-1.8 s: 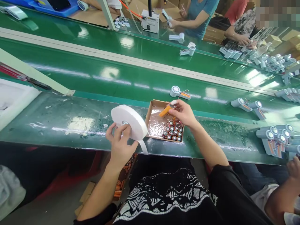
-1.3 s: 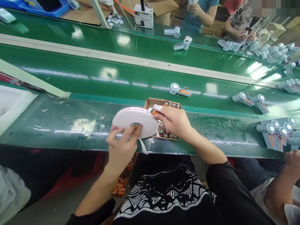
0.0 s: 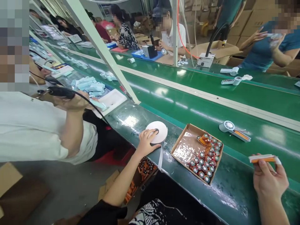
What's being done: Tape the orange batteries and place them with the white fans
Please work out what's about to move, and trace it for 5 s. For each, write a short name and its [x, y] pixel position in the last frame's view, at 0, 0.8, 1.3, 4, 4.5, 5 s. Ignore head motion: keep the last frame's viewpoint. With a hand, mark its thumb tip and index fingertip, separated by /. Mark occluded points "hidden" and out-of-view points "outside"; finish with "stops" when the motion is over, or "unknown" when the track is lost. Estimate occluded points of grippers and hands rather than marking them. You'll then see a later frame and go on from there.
orange battery: [263, 160] [251, 157] [251, 157] [249, 165] [249, 164] [243, 154]
left hand: [158, 142]/[156, 132] [152, 137]/[153, 132] [152, 136]/[153, 132] unknown
right hand: [254, 159]/[268, 158] [245, 158]/[256, 153] [245, 157]/[255, 153] [247, 165]/[245, 152] [248, 166]/[247, 153] [242, 152]/[244, 145]

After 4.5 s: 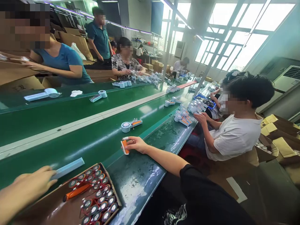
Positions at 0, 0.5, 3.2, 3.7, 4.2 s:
orange battery: [125, 147] [118, 147] [104, 149] stops
white handheld fan: hidden [67, 162] [92, 151] stops
right hand: [123, 150]/[121, 141] [112, 148]/[115, 140] [57, 210]/[63, 211] [54, 212]/outside [59, 215]/[50, 207]

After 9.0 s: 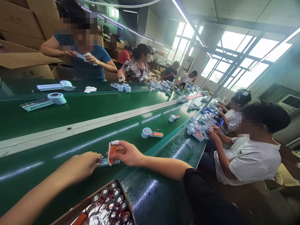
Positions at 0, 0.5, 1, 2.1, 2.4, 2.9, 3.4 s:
orange battery: [112, 153] [116, 152] hidden hidden [133, 147] hidden hidden
white handheld fan: [105, 162] [108, 159] [112, 157] [118, 151] [126, 149] [127, 150] [128, 151]
right hand: [106, 161]/[109, 147] [114, 158]/[111, 150] [122, 157]/[113, 154] [123, 155]/[125, 156] [130, 148]/[132, 149] [114, 156]/[120, 153] [132, 152]/[135, 153]

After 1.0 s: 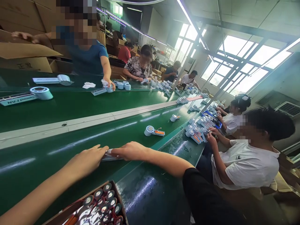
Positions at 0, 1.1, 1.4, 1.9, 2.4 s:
white handheld fan: [108, 156] [115, 151] [123, 149] [124, 150] [125, 151]
left hand: [95, 157]/[106, 155] [113, 150]/[115, 151] [119, 145]/[118, 145] [123, 150]/[119, 146] unknown
right hand: [118, 157]/[109, 154] [120, 155]/[121, 155] [128, 148]/[129, 148] [110, 156]/[116, 153] [129, 153]/[132, 154]

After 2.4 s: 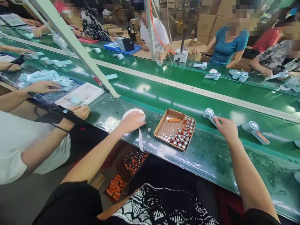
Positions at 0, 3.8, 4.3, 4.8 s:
white tape roll: [134, 116] [138, 120] stops
orange battery: [174, 120] hidden [210, 112] [200, 109]
white handheld fan: [210, 116] hidden [249, 133] [249, 133]
white handheld fan: [111, 77] hidden [187, 105] [193, 106]

